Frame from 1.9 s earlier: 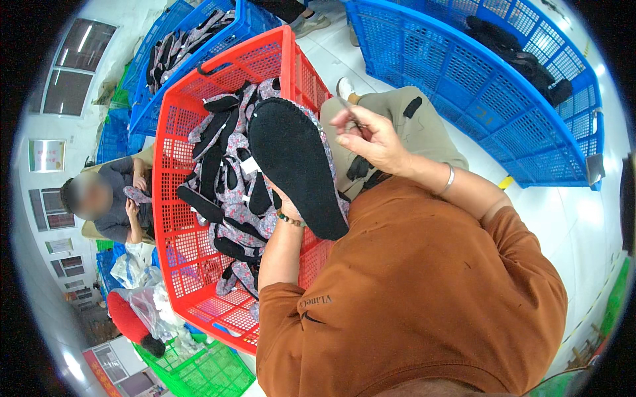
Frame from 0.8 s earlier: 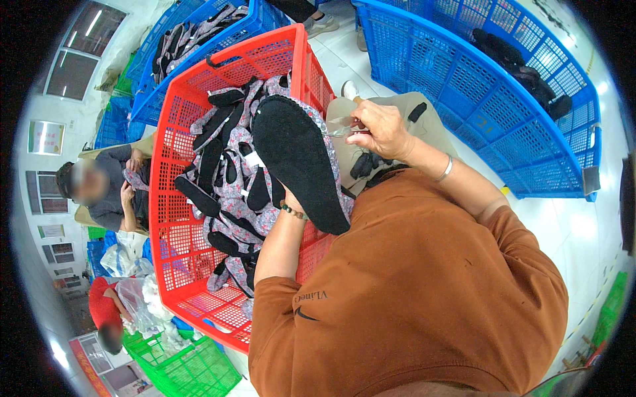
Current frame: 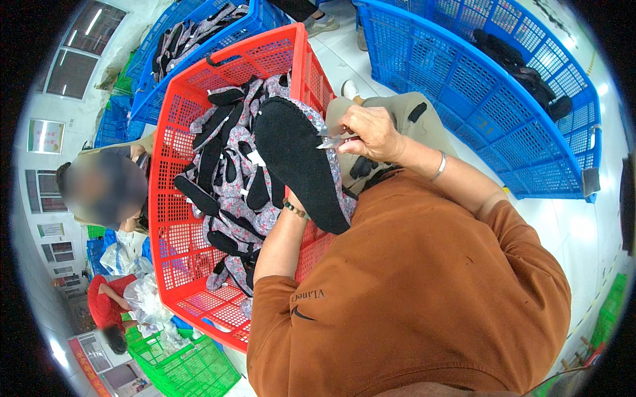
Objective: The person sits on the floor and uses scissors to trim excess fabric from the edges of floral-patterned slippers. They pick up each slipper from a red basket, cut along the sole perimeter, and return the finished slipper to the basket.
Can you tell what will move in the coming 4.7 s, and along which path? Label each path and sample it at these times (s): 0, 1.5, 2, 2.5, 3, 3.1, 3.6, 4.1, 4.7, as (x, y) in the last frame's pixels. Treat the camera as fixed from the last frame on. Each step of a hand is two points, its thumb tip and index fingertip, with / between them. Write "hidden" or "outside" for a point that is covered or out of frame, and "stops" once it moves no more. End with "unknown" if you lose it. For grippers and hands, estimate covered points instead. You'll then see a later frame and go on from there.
small thread scissors: (338, 140) (390, 122) (375, 128) (359, 127) (347, 138) (342, 137) (358, 135) (364, 129) (355, 132)
floral slipper with black sole: (303, 162) (351, 122) (357, 114) (354, 146) (371, 160) (371, 160) (362, 146) (358, 148) (359, 157)
left hand: (322, 153)/(324, 139) (355, 158)/(341, 144) (340, 155)/(339, 150) (339, 154)/(333, 146) (341, 151)/(326, 144) (341, 150)/(325, 143) (345, 145)/(320, 129) (332, 146)/(332, 131) (326, 148)/(336, 145)
right hand: (336, 152)/(344, 129) (370, 130)/(386, 125) (372, 138)/(377, 122) (361, 138)/(363, 128) (352, 148)/(353, 139) (349, 147)/(352, 140) (352, 145)/(358, 136) (367, 139)/(363, 128) (353, 141)/(360, 140)

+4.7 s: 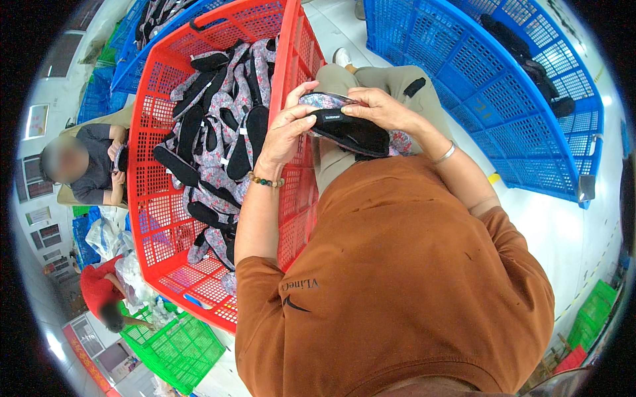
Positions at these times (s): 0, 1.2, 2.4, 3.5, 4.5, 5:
small thread scissors: (348, 101) (400, 73) (379, 88) (397, 130) (388, 82) (386, 153)
floral slipper with black sole: hidden hidden (242, 157) (347, 181) (348, 176) (344, 175)
left hand: (314, 118)/(325, 115) (222, 158)/(220, 162) (229, 136)/(224, 148) (379, 127)/(382, 124) (337, 160)/(344, 156) (330, 154)/(338, 150)
right hand: (344, 112)/(352, 111) (385, 93)/(387, 88) (375, 101)/(366, 101) (387, 147)/(389, 129) (398, 99)/(387, 117) (383, 168)/(397, 154)

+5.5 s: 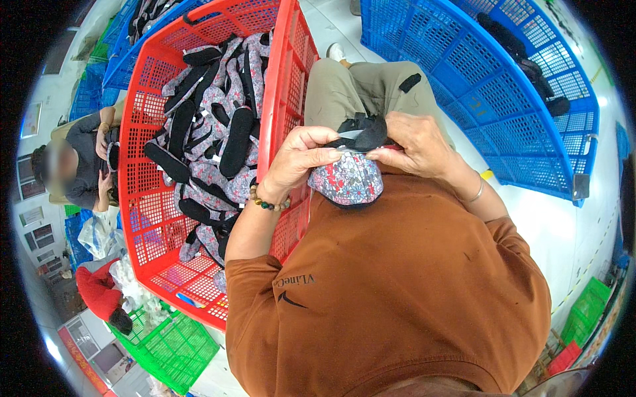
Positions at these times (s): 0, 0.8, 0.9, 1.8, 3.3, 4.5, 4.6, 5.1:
small thread scissors: (366, 142) (372, 144) (366, 141) (376, 132) (367, 149) (364, 133) (369, 136) (391, 129)
floral slipper with black sole: (346, 173) (346, 172) (345, 171) (345, 174) (350, 181) (347, 176) (355, 178) (347, 152)
left hand: (336, 154)/(346, 148) (343, 152)/(351, 150) (343, 150)/(350, 149) (343, 154)/(351, 154) (349, 175)/(359, 153) (308, 115)/(315, 108) (341, 153)/(344, 138) (339, 175)/(333, 161)
right hand: (371, 159)/(395, 142) (376, 156)/(396, 145) (376, 155)/(397, 145) (379, 145)/(392, 137) (382, 164)/(402, 144) (363, 163)/(366, 156) (363, 161)/(366, 154) (374, 148)/(374, 139)

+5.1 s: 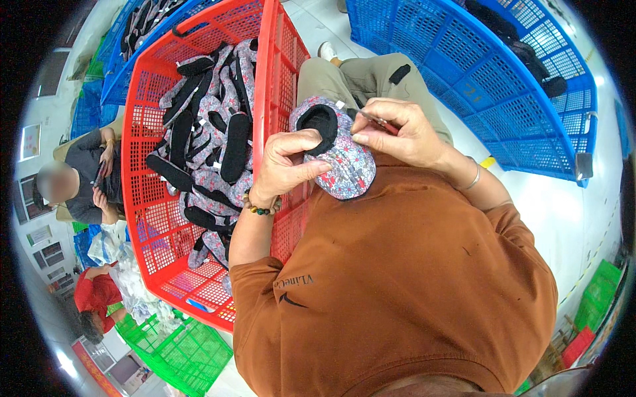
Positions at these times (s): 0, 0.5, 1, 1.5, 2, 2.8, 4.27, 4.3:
small thread scissors: (376, 120) (376, 91) (366, 117) (369, 97) (366, 128) (356, 158) (332, 87) (331, 86)
floral slipper with black sole: (334, 147) (329, 139) (327, 127) (324, 123) (343, 145) (382, 70) (358, 126) (357, 125)
left hand: (329, 170)/(322, 157) (331, 166)/(327, 156) (333, 160)/(339, 155) (348, 159)/(337, 141) (343, 174)/(339, 152) (329, 130)/(328, 108) (310, 113)/(314, 105) (310, 113)/(316, 107)
right hand: (360, 141)/(360, 132) (359, 100)/(361, 96) (360, 128)/(343, 120) (360, 130)/(351, 107) (371, 164)/(364, 136) (360, 137)/(368, 137) (335, 104)/(341, 101) (334, 105)/(340, 103)

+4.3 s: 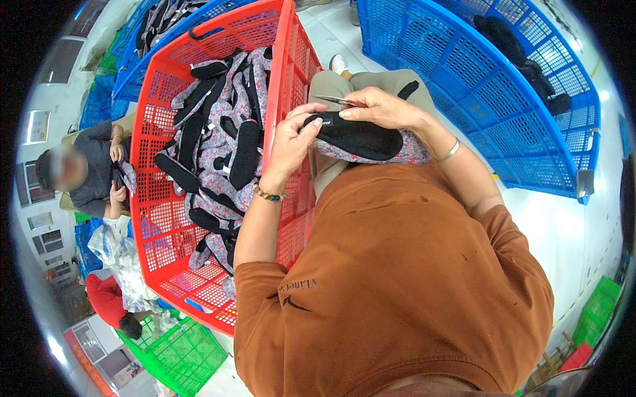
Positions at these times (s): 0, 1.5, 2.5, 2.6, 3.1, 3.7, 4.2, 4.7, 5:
small thread scissors: (341, 100) (358, 80) (350, 112) (344, 110) (331, 124) (440, 65) (422, 64) (398, 76) (421, 70)
floral slipper with black sole: (364, 139) (360, 146) (359, 140) (359, 141) (366, 153) (362, 116) (372, 127) (344, 114) (330, 109)
left hand: (319, 125)/(325, 120) (320, 138)/(325, 142) (315, 138)/(321, 133) (317, 141)/(325, 135) (335, 152)/(327, 136) (307, 139)/(324, 138) (344, 159)/(341, 128) (322, 146)/(320, 115) (315, 146)/(318, 113)
right hand: (343, 119)/(349, 116) (351, 94)/(352, 98) (346, 123)/(347, 118) (344, 124)/(347, 123) (334, 130)/(340, 131) (431, 82)/(416, 60) (404, 77)/(404, 79) (389, 89)/(392, 93) (410, 73)/(411, 77)

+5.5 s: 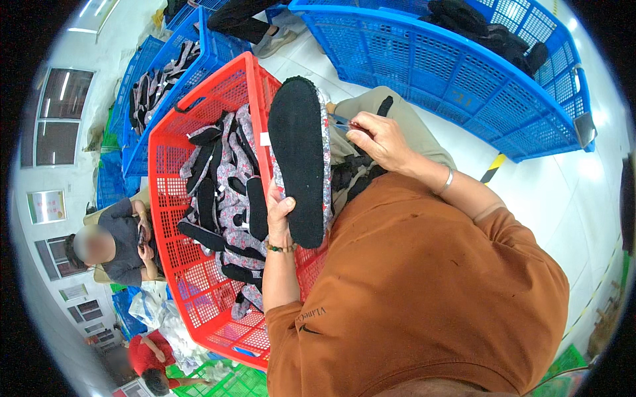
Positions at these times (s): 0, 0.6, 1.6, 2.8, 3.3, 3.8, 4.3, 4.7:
small thread scissors: (350, 125) (348, 112) (361, 106) (341, 128) (339, 134) (342, 137) (314, 158) (325, 134)
floral slipper with black sole: hidden hidden hidden (282, 299) (283, 301) (208, 277) (285, 188) (305, 151)
left hand: (296, 198)/(297, 163) (301, 198)/(302, 162) (229, 188)/(227, 194) (250, 294)/(247, 298) (270, 293)/(267, 300) (199, 278)/(190, 276) (241, 185)/(232, 164) (286, 153)/(314, 133)
right hand: (348, 136)/(355, 129) (349, 120)/(357, 120) (353, 123)/(360, 126) (343, 143)/(336, 142) (341, 150)/(336, 148) (341, 153)/(337, 152) (319, 186)/(305, 160) (309, 168)/(308, 130)

